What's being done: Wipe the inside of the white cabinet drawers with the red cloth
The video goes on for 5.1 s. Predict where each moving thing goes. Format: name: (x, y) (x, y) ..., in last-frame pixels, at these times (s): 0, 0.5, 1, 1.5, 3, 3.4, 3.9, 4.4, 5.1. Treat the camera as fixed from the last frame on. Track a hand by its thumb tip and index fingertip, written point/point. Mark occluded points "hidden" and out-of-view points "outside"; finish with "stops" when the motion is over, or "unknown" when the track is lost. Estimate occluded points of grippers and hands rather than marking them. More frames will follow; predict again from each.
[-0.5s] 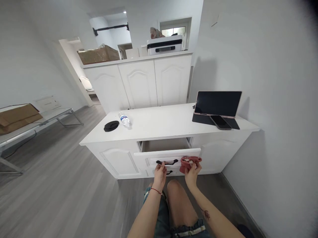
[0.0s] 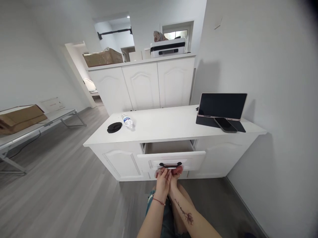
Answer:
red cloth: (173, 165) (151, 164) (177, 161) (205, 159) (198, 183) (183, 196) (176, 220) (177, 206) (191, 179)
white drawer with black handle: (170, 159) (170, 159) (171, 157) (171, 158) (168, 149) stops
left hand: (167, 168)/(164, 169) (149, 187)/(146, 188) (162, 171)/(160, 170) (168, 163)/(165, 165) (183, 175)/(186, 175) (182, 195)/(179, 184) (170, 215)/(168, 204) (177, 203)/(176, 197) (167, 167)/(164, 167)

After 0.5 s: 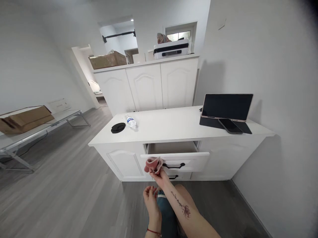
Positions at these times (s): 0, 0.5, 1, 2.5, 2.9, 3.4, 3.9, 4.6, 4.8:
red cloth: (154, 165) (180, 162) (209, 160) (202, 185) (186, 197) (179, 221) (180, 207) (194, 181) (190, 182)
white drawer with black handle: (174, 159) (174, 157) (174, 159) (171, 150) stops
white drawer with black handle: (174, 176) (174, 176) (174, 176) (174, 176) (174, 176) (174, 176) (174, 176) (174, 176) (177, 158)
left hand: (152, 187)/(149, 188) (165, 172)/(163, 171) (171, 164)/(168, 166) (187, 176)/(190, 176) (186, 196)/(183, 185) (173, 216)/(171, 205) (180, 204)/(179, 198) (170, 168)/(167, 168) (173, 165)/(170, 166)
right hand: (154, 160)/(151, 160) (178, 165)/(172, 163) (206, 165)/(200, 161) (205, 185)/(204, 176) (191, 194)/(190, 180) (185, 205)/(189, 207) (183, 218)/(180, 201) (194, 178)/(193, 175) (192, 182)/(191, 174)

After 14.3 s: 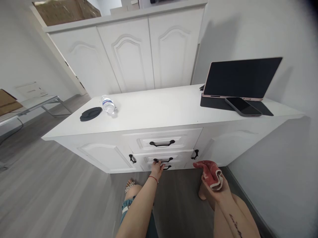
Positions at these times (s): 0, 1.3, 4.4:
red cloth: (211, 173) (179, 207) (201, 183)
white drawer with black handle: (162, 141) (162, 141) (164, 182)
left hand: (161, 161)/(158, 161) (166, 205)/(167, 195) (162, 200)/(157, 202)

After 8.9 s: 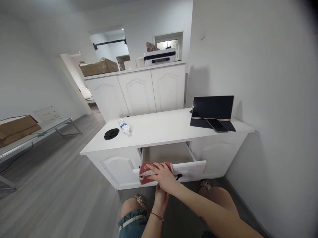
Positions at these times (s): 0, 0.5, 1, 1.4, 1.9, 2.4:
red cloth: (150, 172) (181, 168) (194, 175) hidden hidden hidden
right hand: (153, 179)/(146, 179) (188, 174)/(175, 173) (191, 180)/(191, 175) unknown

